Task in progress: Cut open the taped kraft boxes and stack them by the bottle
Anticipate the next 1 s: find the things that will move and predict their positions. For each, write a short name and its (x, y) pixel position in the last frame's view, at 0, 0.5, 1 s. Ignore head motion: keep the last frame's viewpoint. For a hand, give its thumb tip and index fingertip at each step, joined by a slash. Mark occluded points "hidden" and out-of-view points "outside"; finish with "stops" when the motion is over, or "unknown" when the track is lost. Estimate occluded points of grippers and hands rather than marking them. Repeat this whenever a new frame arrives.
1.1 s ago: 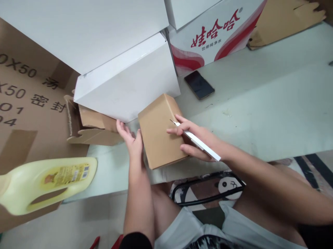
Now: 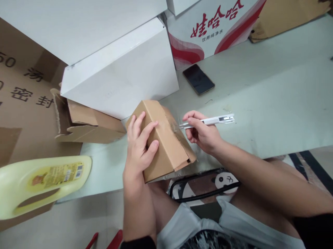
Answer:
white utility knife: (208, 122) (201, 124) (194, 128)
left hand: (155, 140)/(157, 123) (148, 144)/(149, 127) (151, 144)/(152, 126)
right hand: (184, 120)/(184, 121) (173, 122)/(179, 122) (173, 127)/(174, 122)

